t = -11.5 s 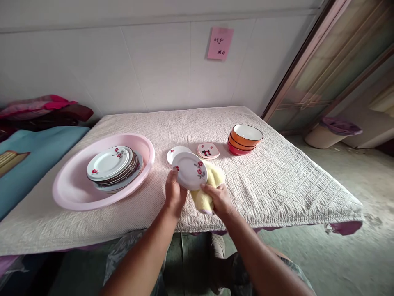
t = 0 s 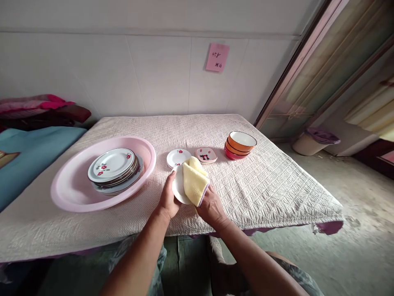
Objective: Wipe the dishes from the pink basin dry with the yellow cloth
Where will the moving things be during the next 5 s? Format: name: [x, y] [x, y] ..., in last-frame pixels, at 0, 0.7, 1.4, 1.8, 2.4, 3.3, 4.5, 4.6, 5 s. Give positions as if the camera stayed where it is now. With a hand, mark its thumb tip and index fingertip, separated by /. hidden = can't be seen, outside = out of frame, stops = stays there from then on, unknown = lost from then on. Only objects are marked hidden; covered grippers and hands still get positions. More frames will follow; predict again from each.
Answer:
yellow cloth: [195, 181] [190, 188] [193, 185] [195, 182] [194, 182] [195, 179] [191, 185] stops
left hand: [176, 171]/[185, 169] [174, 173]/[193, 173] [183, 175]/[191, 172] [179, 171]/[188, 167] [181, 174]/[189, 171] [174, 170]/[184, 167] [176, 174]/[186, 172] stops
right hand: [193, 198]/[186, 196] [186, 207]/[180, 200] [187, 201]/[184, 198] [192, 197]/[187, 193] [191, 197]/[186, 193] [192, 194]/[187, 192] [189, 201]/[182, 195] [188, 203]/[181, 197] [189, 206]/[182, 202]

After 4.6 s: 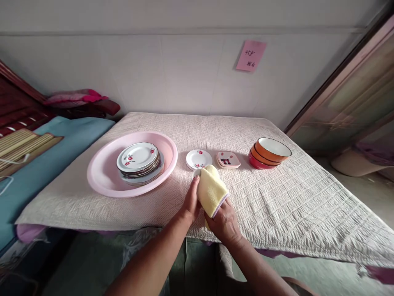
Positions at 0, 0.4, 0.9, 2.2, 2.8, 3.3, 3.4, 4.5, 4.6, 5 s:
left hand: [197, 174]/[208, 173] [196, 174]/[209, 174] [195, 172]/[207, 172] [199, 174]/[207, 171] [196, 174]/[209, 172] [201, 175]/[211, 172] [200, 177]/[208, 172] [204, 179]/[212, 176] [206, 182]/[211, 176] [199, 176]/[207, 175]
right hand: [207, 206]/[200, 199] [207, 210]/[201, 204] [211, 205]/[206, 202] [208, 205]/[203, 197] [210, 204]/[205, 196] [210, 204]/[204, 195] [208, 206]/[203, 196] [213, 203]/[208, 197] [213, 205]/[208, 197] [212, 201]/[207, 194]

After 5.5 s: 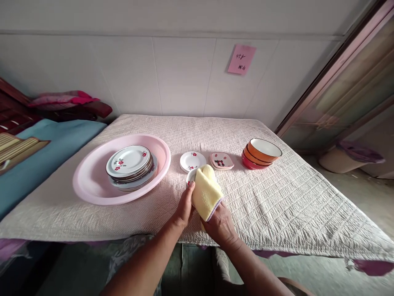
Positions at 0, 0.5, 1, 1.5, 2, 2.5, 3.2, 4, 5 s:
left hand: [193, 181]/[200, 179] [193, 182]/[199, 179] [198, 184]/[205, 183] [195, 183]/[202, 181] [199, 186]/[205, 183] [200, 186]/[206, 182] [192, 179]/[200, 176] unknown

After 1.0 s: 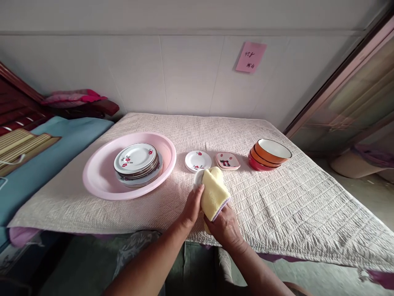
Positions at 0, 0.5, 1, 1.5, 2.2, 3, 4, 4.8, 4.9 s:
left hand: [204, 184]/[210, 182] [200, 182]/[208, 181] [205, 186]/[211, 182] [206, 185]/[212, 181] [198, 177]/[206, 175] unknown
right hand: [207, 209]/[203, 205] [208, 209]/[203, 202] [208, 208]/[206, 201] [207, 209]/[205, 202] [210, 207]/[203, 201] [209, 209]/[205, 203] [213, 205]/[207, 198] [208, 206]/[203, 202] [214, 202]/[207, 197]

